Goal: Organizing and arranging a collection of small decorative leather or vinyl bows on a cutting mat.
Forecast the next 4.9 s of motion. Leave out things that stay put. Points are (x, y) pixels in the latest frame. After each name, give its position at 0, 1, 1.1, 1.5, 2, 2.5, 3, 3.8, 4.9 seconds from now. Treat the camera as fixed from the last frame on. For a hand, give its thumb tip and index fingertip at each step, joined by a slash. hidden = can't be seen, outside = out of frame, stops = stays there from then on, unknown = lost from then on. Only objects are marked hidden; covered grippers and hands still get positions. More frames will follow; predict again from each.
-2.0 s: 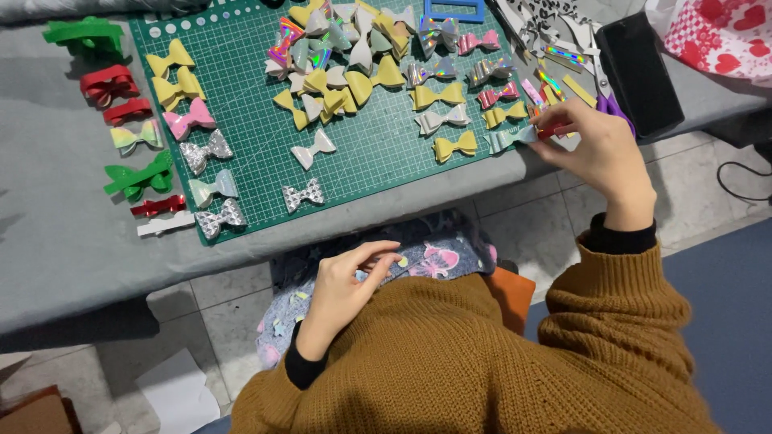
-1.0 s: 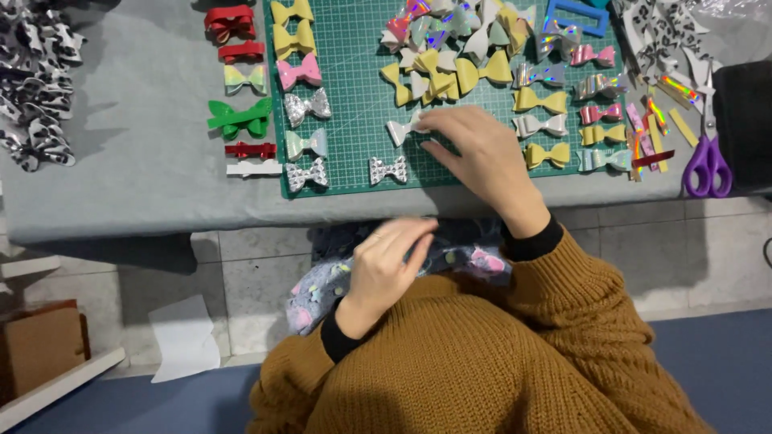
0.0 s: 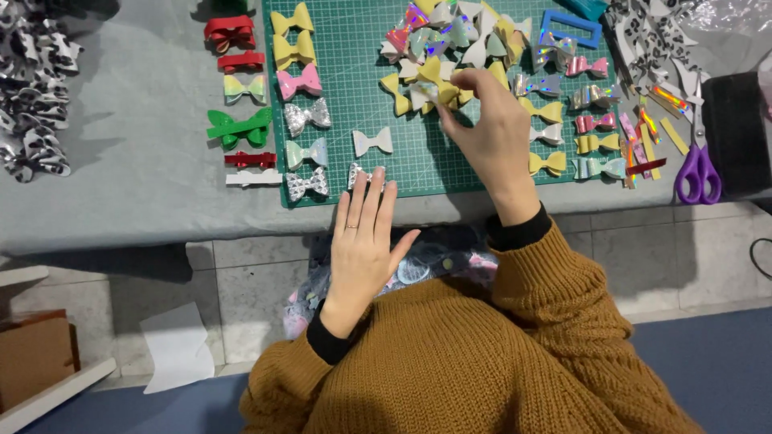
white bow: (373, 141) (373, 141) (373, 141) (373, 141) (373, 141) (373, 141) (373, 141) (373, 141) (353, 144)
yellow looped bow: (444, 84) (450, 215) (470, 204) (546, 166) stops
white bow: hidden (415, 98) (415, 98) (415, 98) (415, 98) (415, 98) (426, 100) (380, 133) (357, 137)
left hand: (415, 230)/(389, 184) (437, 225)/(450, 202) (447, 230)/(457, 199) (430, 253)/(432, 220) (428, 258)/(431, 225) (428, 259)/(432, 235) (437, 273)/(440, 251) (410, 254)/(413, 229) (395, 259)/(397, 235)
right hand: (441, 106)/(458, 82) (464, 230)/(476, 201) (486, 218)/(501, 189) (554, 178)/(573, 151) (547, 180)/(564, 148) (544, 175)/(564, 152) (434, 117)/(432, 92) (382, 140)/(373, 119) (362, 140)/(349, 120)

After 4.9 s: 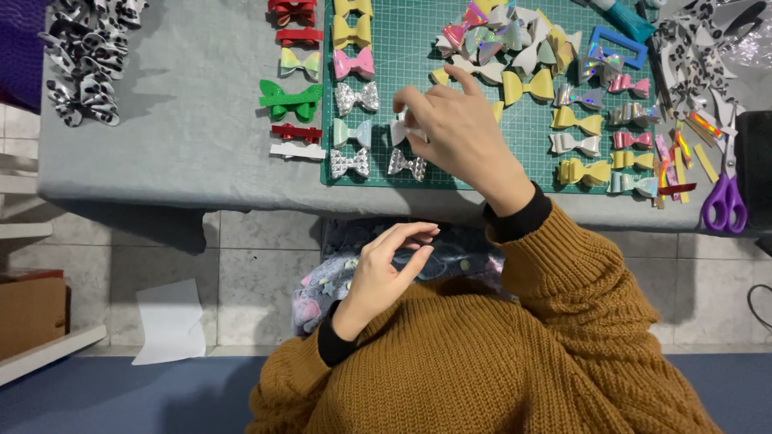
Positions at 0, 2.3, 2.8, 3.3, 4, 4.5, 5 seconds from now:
white bow: (405, 129) outside stops
white bow: (407, 124) outside stops
small yellow bow: (483, 100) (483, 100) (483, 100) (483, 100) (478, 63) (363, 1) (361, 2)
left hand: (428, 248)/(432, 225) (393, 248)/(394, 226) (565, 238)/(563, 208) (510, 310)/(525, 284) (419, 292)/(423, 276) (409, 289)/(411, 273) (404, 285)/(406, 269)

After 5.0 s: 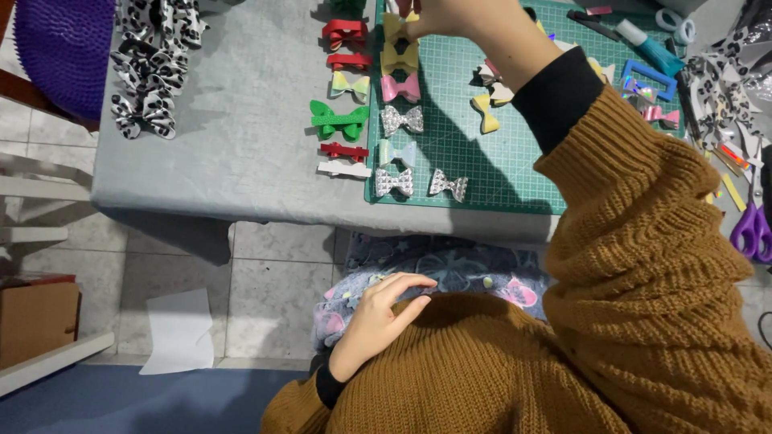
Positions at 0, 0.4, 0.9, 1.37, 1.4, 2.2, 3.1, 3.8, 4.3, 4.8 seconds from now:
large yellow bow: (560, 109) (560, 109) (565, 117) (565, 128) (564, 131) (517, 168) (498, 185) (502, 184) (515, 184) (515, 184)
long yellow bow with white back: (515, 99) (515, 99) (515, 99) (515, 99) (515, 99) (515, 99) (515, 99) (520, 123) (532, 119) (617, 159)
left hand: (426, 300)/(429, 285) (431, 294)/(435, 281) (462, 295)/(467, 285) (471, 298)/(476, 287) (471, 298)/(476, 287) (470, 298)/(474, 287) (536, 248)/(510, 182) (536, 258)/(512, 192) (541, 266)/(533, 206) (487, 287)/(489, 276)

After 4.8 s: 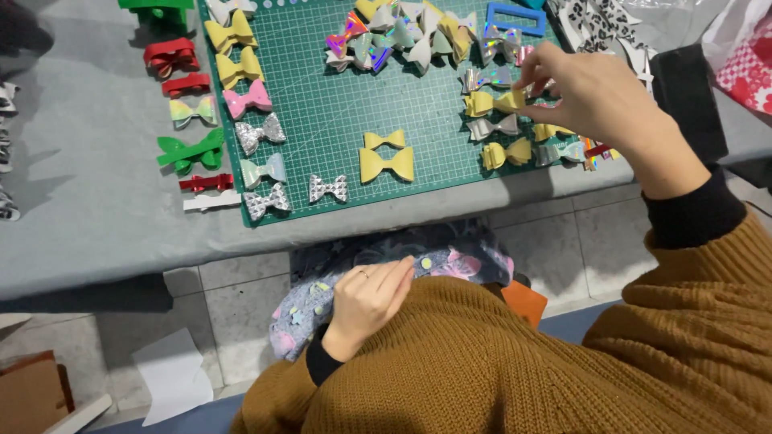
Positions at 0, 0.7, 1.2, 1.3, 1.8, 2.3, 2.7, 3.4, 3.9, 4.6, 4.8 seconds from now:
narrow yellow looped bow: (457, 37) (457, 37) (461, 35) (459, 35) (452, 28) (484, 106) (453, 191) (563, 122) (549, 135) stops
left hand: (410, 271)/(408, 259) (411, 271)/(409, 259) (407, 272)/(406, 261) (408, 273)/(405, 261) (406, 272)/(406, 259) (423, 237)/(425, 211) (442, 199)/(452, 174) (424, 280)/(433, 260) (409, 275)/(417, 258) (406, 276)/(413, 257) (401, 276)/(408, 257)
right hand: (522, 109)/(533, 73) (519, 80)/(528, 53) (462, 42)/(471, 18) (459, 37)/(465, 11) (448, 32)/(455, 16) (479, 116)/(493, 71) (466, 204)/(472, 167) (586, 126)/(627, 103) (571, 141)/(606, 114) (553, 77)/(573, 54) (438, 67)/(427, 52)

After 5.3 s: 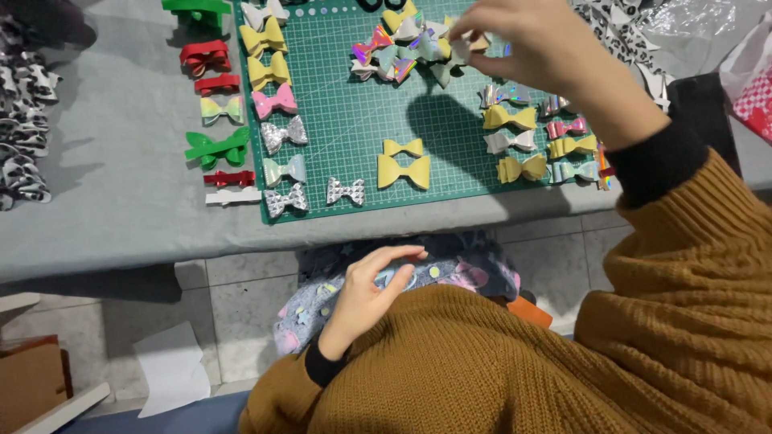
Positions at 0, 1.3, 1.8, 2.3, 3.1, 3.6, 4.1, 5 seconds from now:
white looped bow: (463, 48) (448, 223) (464, 216) (521, 142) (509, 136) stops
mint green bow: (444, 69) (444, 69) (444, 69) (444, 69) (444, 69) (444, 69) (444, 69) (388, 117)
left hand: (410, 268)/(418, 249) (429, 221)/(446, 214) (427, 211)/(448, 192) (422, 246)/(440, 231) (429, 251)/(439, 231) (429, 254)/(437, 230) (434, 258)/(441, 237) (424, 261)/(430, 238)
right hand: (464, 59)/(455, 47) (461, 235)/(472, 212) (486, 221)/(498, 196) (541, 149)/(568, 120) (527, 146)/(539, 117) (533, 135)/(543, 109) (474, 62)/(470, 25) (399, 104)/(402, 99)

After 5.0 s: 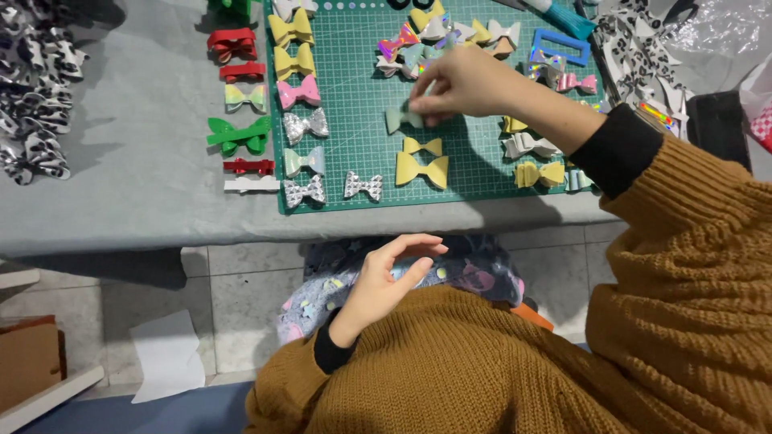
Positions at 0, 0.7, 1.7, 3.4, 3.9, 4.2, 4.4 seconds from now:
mint green bow: hidden (456, 41) (376, 106) (352, 29) (337, 21) (323, 13) (323, 13)
small pale green bow: hidden hidden (421, 44) (348, 26) (335, 18) (323, 10) (323, 10)
left hand: (431, 262)/(438, 240) (427, 265)/(435, 242) (421, 269)/(428, 245) (402, 269)/(407, 245) (394, 272)/(398, 248) (397, 270)/(402, 247) (402, 272)/(407, 249)
right hand: (415, 104)/(419, 100) (471, 53)/(481, 30) (424, 43)/(429, 32) (358, 48)/(353, 19) unknown

